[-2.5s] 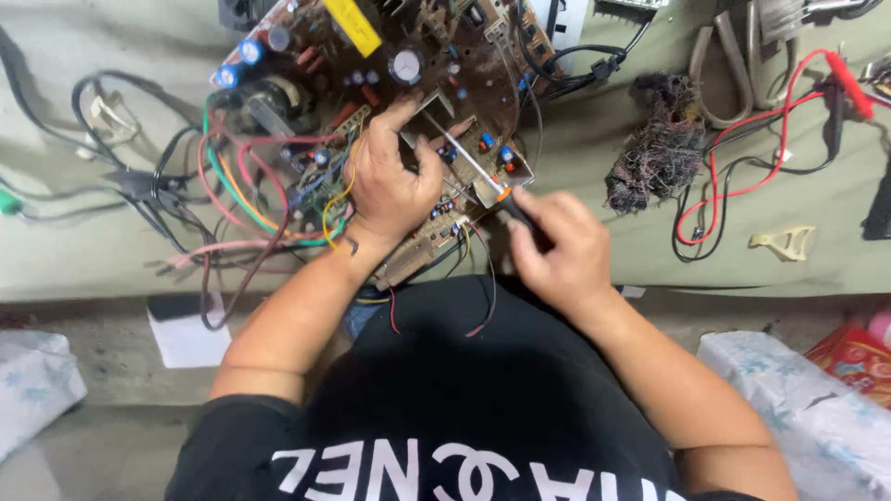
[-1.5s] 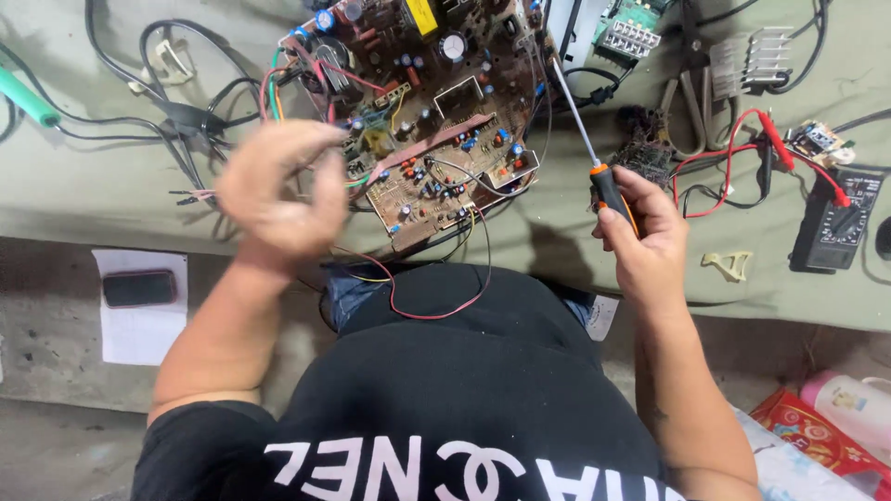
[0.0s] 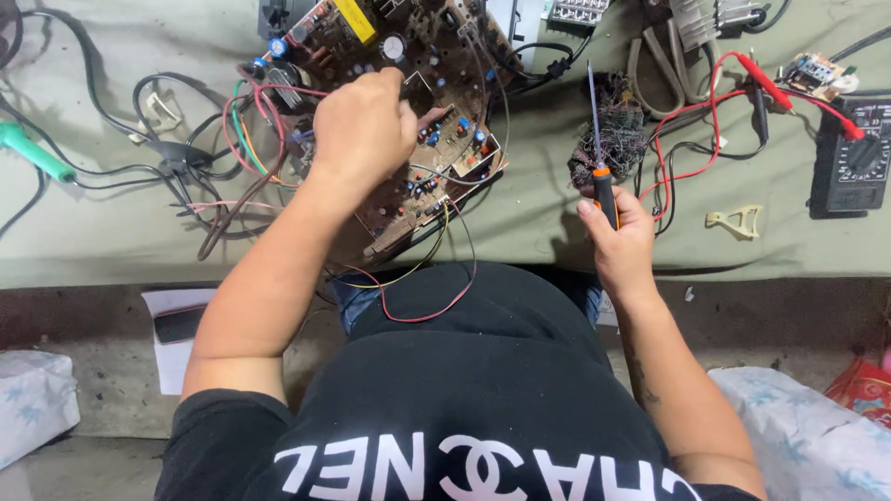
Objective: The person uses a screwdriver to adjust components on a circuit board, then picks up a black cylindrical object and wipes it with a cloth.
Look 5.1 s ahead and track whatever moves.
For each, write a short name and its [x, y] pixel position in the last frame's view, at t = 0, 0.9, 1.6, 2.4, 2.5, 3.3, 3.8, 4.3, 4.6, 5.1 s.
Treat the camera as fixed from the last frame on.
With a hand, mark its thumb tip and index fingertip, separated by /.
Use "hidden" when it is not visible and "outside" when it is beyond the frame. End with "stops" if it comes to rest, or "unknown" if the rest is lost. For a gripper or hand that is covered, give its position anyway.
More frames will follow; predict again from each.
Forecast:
orange and black screwdriver: [601, 173] [618, 167] [551, 124] [555, 110] stops
large brown circuit board: [383, 118] [398, 153] [411, 144] [413, 133] stops
left hand: [397, 109]/[389, 102] [390, 176]/[391, 176] [444, 111]/[438, 50] [460, 117]/[464, 48] stops
right hand: [582, 203]/[584, 199] [597, 195]/[600, 186] [578, 144]/[577, 129] [591, 104]/[578, 113] stops

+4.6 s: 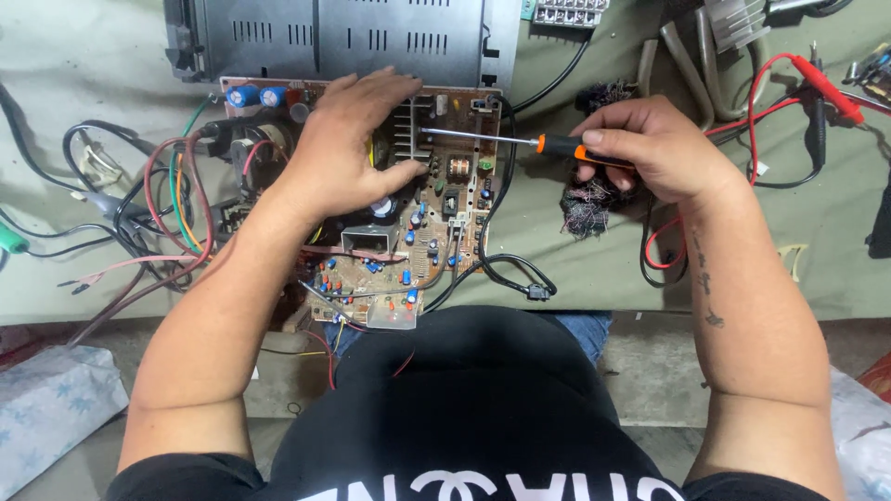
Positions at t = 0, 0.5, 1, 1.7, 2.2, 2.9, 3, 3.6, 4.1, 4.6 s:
orange and black screwdriver: [542, 143] [540, 144] [541, 144] [541, 142] [542, 141] [539, 158] [535, 169] [536, 152] [538, 144] [537, 138]
large brown circuit board: [362, 192] [361, 192] [361, 191] [364, 189] [366, 187] [374, 182] stops
left hand: [419, 168]/[419, 86] [420, 168]/[419, 86] [417, 168]/[418, 88] [421, 168]/[419, 86] [422, 168]/[422, 88] [416, 153]/[422, 92] [416, 151]/[422, 92] [412, 151]/[420, 91] [410, 151]/[419, 90] [404, 147]/[416, 90]
right hand: [585, 138]/[572, 146] [584, 138]/[572, 148] [586, 136]/[573, 146] [585, 135]/[570, 149] [584, 134]/[573, 146] [568, 179]/[561, 153] [562, 194]/[555, 164] [562, 168]/[555, 147] [563, 161]/[556, 140] [555, 158]/[558, 144]

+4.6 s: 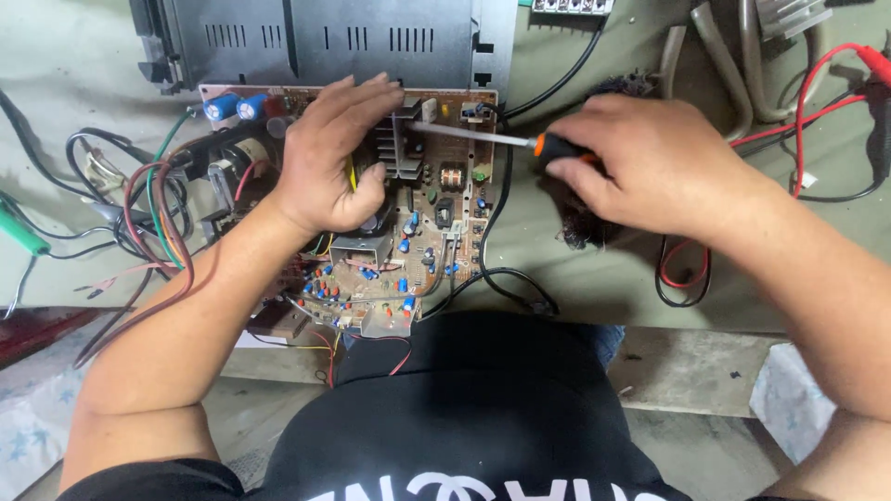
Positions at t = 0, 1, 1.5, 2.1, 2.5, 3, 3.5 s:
large brown circuit board: [355, 199] [350, 198] [349, 198] [342, 194] stops
right hand: [557, 169]/[563, 151] [560, 169]/[555, 136] [562, 163]/[555, 132] [558, 153]/[559, 123] [555, 179]/[550, 152] [556, 157]/[546, 141] [549, 176]/[549, 149]

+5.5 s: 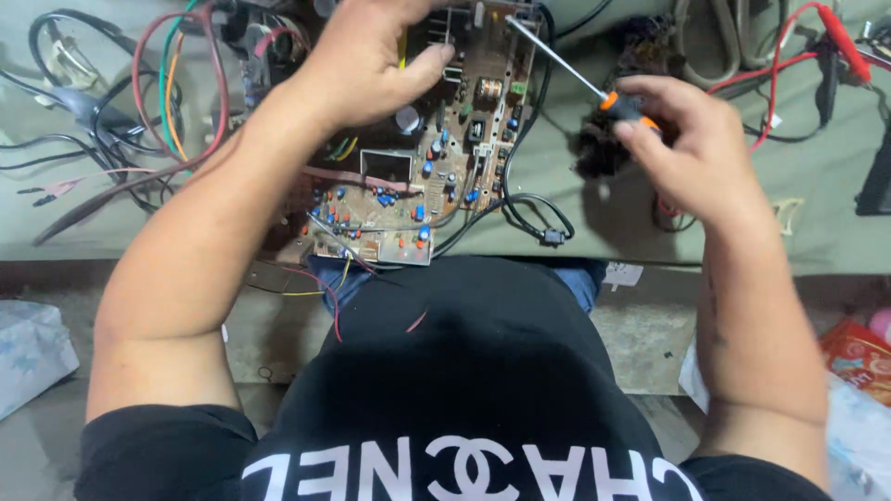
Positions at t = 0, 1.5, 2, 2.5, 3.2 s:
orange and black screwdriver: [610, 100] [626, 69] [604, 105] stops
large brown circuit board: [390, 125] [340, 136] [375, 124] stops
left hand: [441, 52]/[446, 11] [394, 203]/[392, 182] [437, 63]/[407, 10] [440, 69]/[415, 29] [447, 80]/[463, 0]
right hand: [622, 128]/[624, 86] [704, 119]/[704, 115] [631, 162]/[646, 141] stops

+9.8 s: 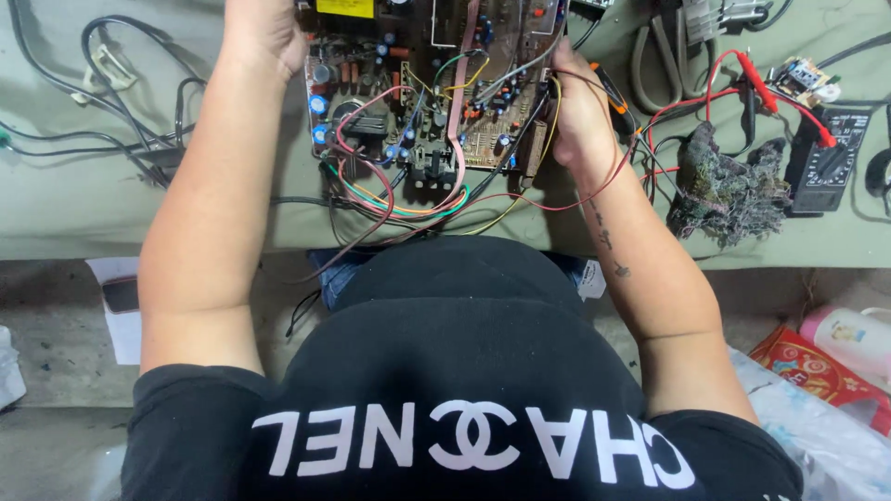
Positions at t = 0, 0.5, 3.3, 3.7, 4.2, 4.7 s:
dark frayed cloth: [728, 191] [728, 191] [712, 214] [840, 195] [405, 213] [409, 229]
dark rubber suction cap on cable: hidden hidden [221, 188] [273, 210] [141, 102] [184, 98]
right hand: [559, 44]/[533, 48] [641, 120]/[642, 109] [691, 201]/[718, 177] [836, 201]/[830, 174] [420, 213]/[456, 131] [474, 227]/[480, 219]

